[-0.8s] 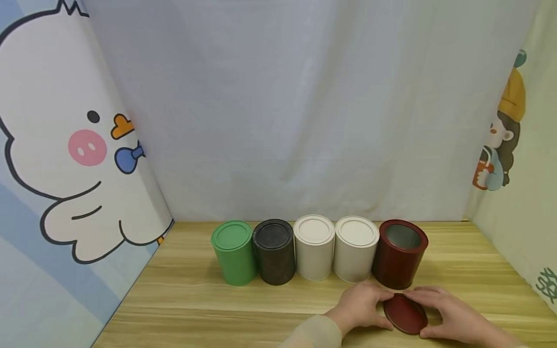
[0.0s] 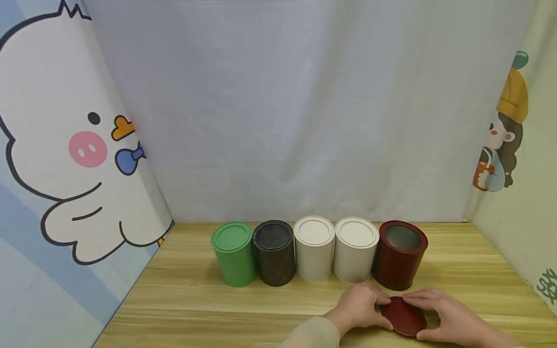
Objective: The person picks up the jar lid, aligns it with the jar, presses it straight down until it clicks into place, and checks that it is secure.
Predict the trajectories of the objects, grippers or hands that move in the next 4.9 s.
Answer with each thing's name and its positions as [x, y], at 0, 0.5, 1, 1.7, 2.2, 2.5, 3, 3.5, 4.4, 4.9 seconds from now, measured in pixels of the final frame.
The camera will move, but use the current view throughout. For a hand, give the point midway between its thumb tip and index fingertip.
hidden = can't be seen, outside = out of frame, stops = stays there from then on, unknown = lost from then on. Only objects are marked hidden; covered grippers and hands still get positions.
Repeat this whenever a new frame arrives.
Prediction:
dark red round jar lid: [405, 316] [408, 313] [410, 304] [412, 286] [412, 270] [410, 254] [410, 241] [407, 236] stops
left hand: [382, 304] [384, 300] [385, 292] [386, 274] [386, 258] [385, 246] [384, 235] [382, 233] [381, 236] [381, 240]
right hand: [396, 306] [400, 304] [403, 296] [406, 280] [407, 265] [405, 253] [403, 238] [402, 233] stops

